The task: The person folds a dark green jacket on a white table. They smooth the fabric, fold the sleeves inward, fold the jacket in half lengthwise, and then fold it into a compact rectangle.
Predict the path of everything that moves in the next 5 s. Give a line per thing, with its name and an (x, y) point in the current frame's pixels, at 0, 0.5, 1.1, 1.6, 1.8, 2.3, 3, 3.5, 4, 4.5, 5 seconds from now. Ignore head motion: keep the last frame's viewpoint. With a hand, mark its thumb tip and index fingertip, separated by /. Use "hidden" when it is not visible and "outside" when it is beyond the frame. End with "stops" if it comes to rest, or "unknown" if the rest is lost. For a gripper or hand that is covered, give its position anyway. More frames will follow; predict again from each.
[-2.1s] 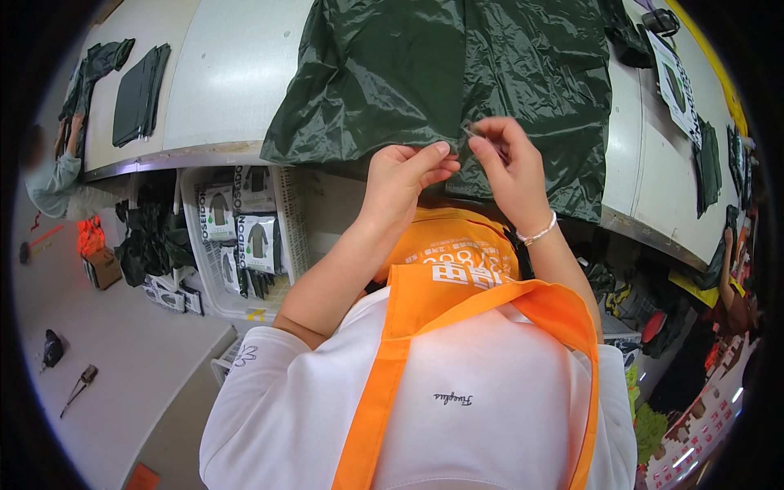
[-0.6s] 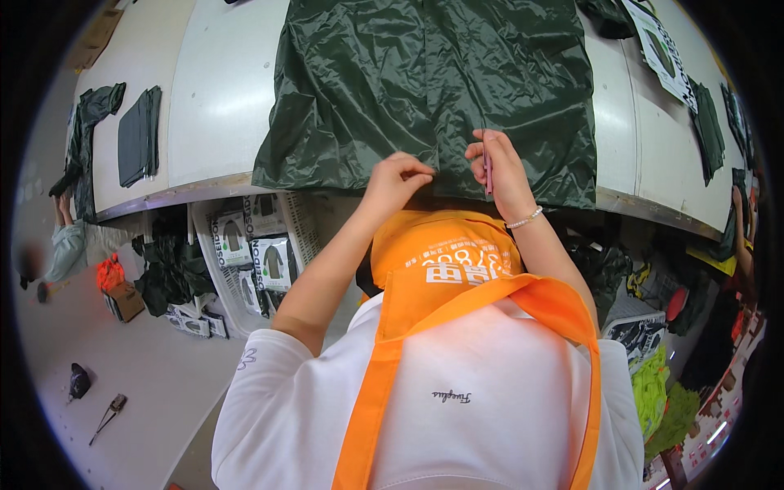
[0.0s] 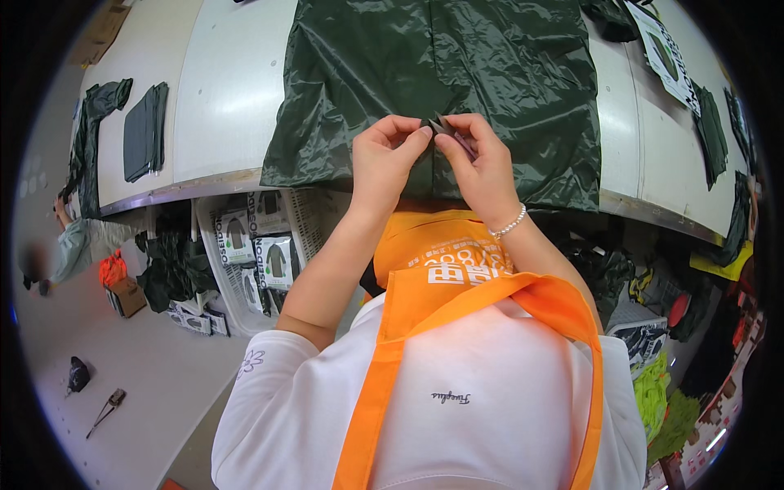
dark green jacket: (435, 73) (438, 77) (468, 43) (454, 37) (479, 9) outside (536, 192) (731, 293) (319, 8) (323, 57) (311, 46)
pink thread snips: (457, 138) (461, 141) (539, 161) (667, 129) (674, 103) (682, 111) stops
left hand: (427, 131)/(423, 126) (429, 137)/(428, 133) (431, 181)/(432, 173) (416, 202)/(406, 204) (521, 160)/(513, 123) outside unknown
right hand: (441, 140)/(447, 127) (451, 143)/(455, 135) (537, 158)/(548, 142) (672, 128)/(678, 127) (674, 96)/(672, 99) (579, 29)/(556, 12) (596, 126)/(591, 124) unknown

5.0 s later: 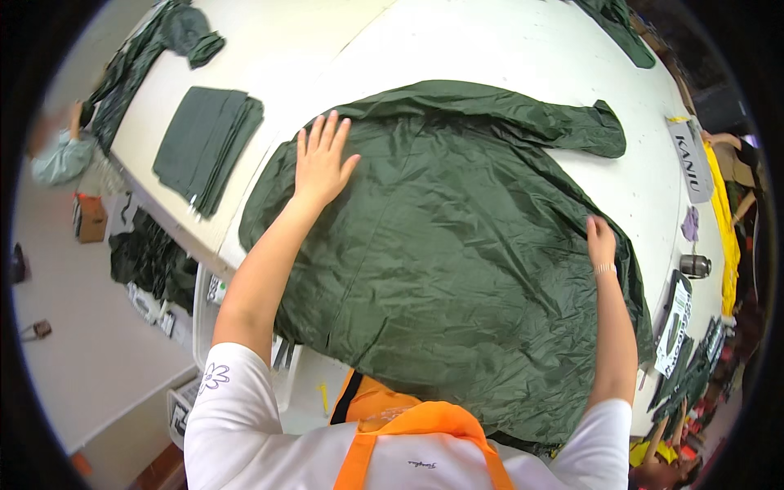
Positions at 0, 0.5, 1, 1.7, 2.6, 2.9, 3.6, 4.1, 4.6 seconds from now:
dark green jacket: (441, 251) (444, 195) (408, 212) (410, 274) (520, 296) (574, 316) (558, 293) (583, 291) (579, 328)
left hand: (355, 157)/(344, 120) (365, 76)/(355, 82) (302, 228)/(290, 194) (278, 287)/(254, 281) (385, 347)/(387, 321) (376, 344)/(375, 318) (563, 165)/(564, 152) (586, 163)/(588, 144) (510, 275)/(516, 246)
right hand: (588, 219)/(590, 220) (583, 45)/(577, 46) (513, 295)/(532, 270) (477, 313)/(500, 289) (613, 327)/(609, 332) (698, 288)/(689, 283) (667, 256)/(661, 261) (671, 259)/(677, 263) (598, 392)/(606, 390)

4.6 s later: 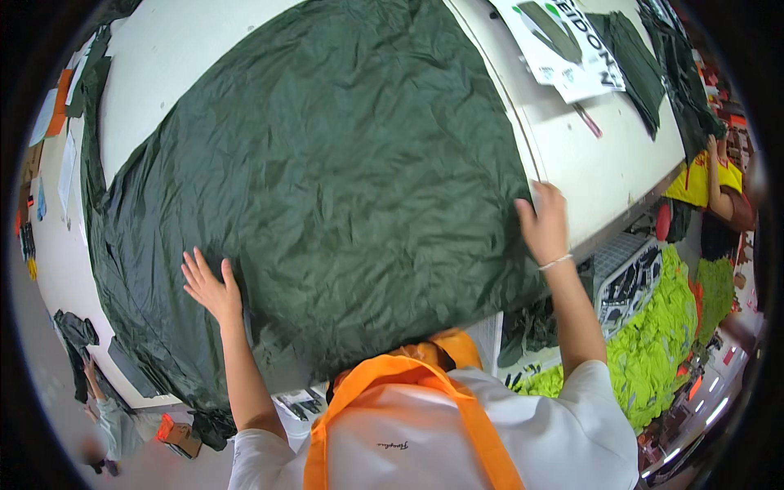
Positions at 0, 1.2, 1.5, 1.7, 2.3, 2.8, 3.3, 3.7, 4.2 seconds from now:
dark green jacket: (337, 202) (248, 298) (247, 320) (250, 318) (223, 339) (192, 288) (205, 286) (196, 316) (180, 312)
left hand: (224, 261)/(195, 248) (210, 394)/(218, 385) (210, 400)/(221, 390) (211, 405)/(220, 397) (176, 430)/(181, 421) (168, 379)/(158, 375) (165, 351)/(158, 350) (165, 349)/(157, 349) (169, 364)/(154, 351)
right hand: (518, 206)/(532, 188) (524, 255)/(520, 258) (516, 281)/(523, 263) (515, 284)/(513, 269) (545, 228)/(537, 220) (325, 239)/(300, 214) (265, 390)/(272, 381) (246, 405)/(254, 402) (237, 246)/(265, 207)

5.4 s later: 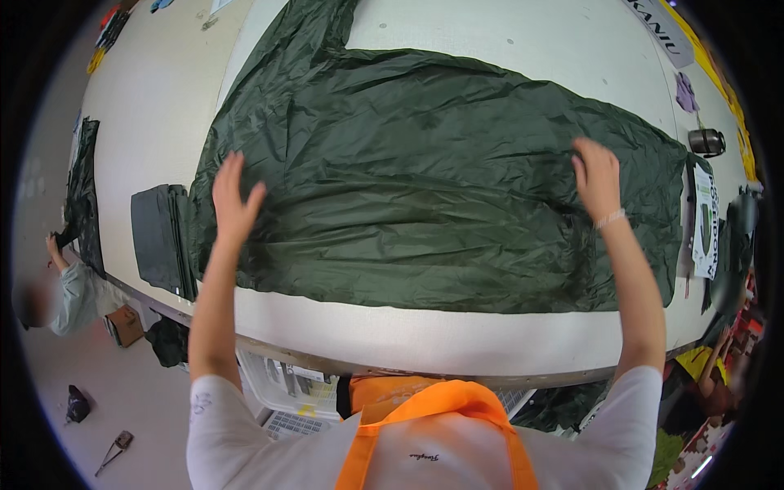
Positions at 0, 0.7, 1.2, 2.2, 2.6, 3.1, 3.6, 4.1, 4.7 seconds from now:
dark green jacket: (423, 190) (494, 206) (484, 251) (377, 278) (302, 269) (286, 283) (348, 295) (387, 285) (432, 273)
left hand: (270, 186)/(244, 152) (199, 128)/(193, 127) (238, 266)/(225, 252) (259, 310)/(240, 287) (267, 319)/(247, 281) (242, 314)/(234, 304) (213, 234)/(205, 227) (217, 240)/(206, 222) unknown
right hand: (578, 166)/(575, 142) (653, 204)/(662, 190) (604, 309)/(612, 281) (537, 113)/(542, 91) (231, 93)/(236, 80) (626, 28)/(630, 31) unknown

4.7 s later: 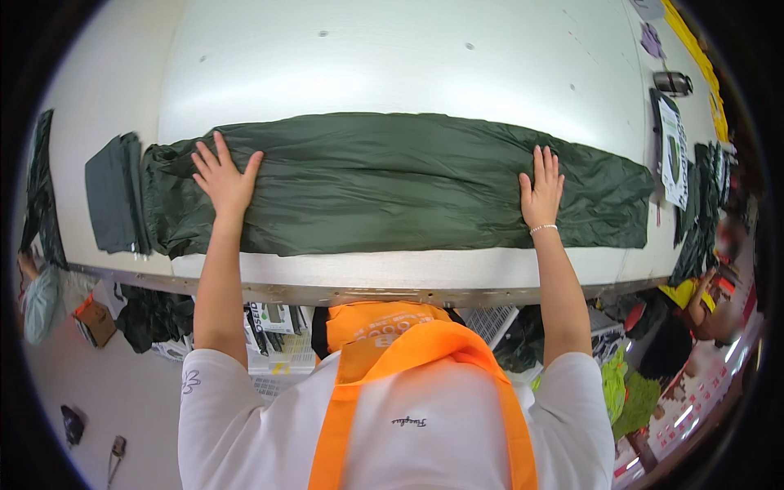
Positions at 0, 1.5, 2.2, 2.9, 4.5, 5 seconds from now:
dark green jacket: (392, 184) (401, 188) (297, 137) (316, 167) (213, 172) (237, 169)

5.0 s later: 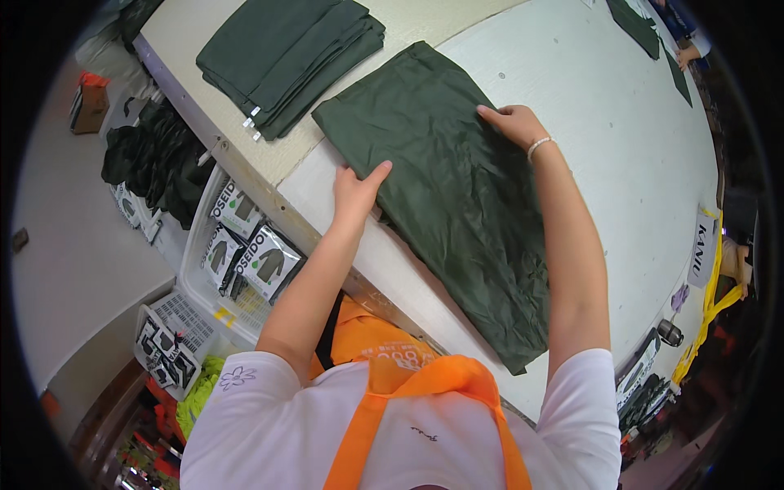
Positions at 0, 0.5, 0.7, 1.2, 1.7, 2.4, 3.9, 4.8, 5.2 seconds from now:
dark green jacket: (447, 190) (463, 200) (473, 205) (486, 250) (470, 237) (469, 244) (498, 258) (521, 288) (492, 274)
left hand: (384, 163)/(375, 161) (402, 195)/(381, 160) (391, 185)/(404, 166) (356, 216)/(379, 218) (382, 194)/(375, 161) (396, 207)/(391, 172) (476, 226)/(501, 196) (519, 280)/(532, 270) (496, 274)/(515, 273)
right hand: (474, 114)/(498, 113) (491, 114)/(493, 94) (499, 133)/(482, 102) (499, 142)/(505, 148) (496, 143)/(504, 148) (468, 136)/(479, 145) (559, 301)/(580, 290) (553, 368)/(581, 340) (534, 247)/(557, 228)

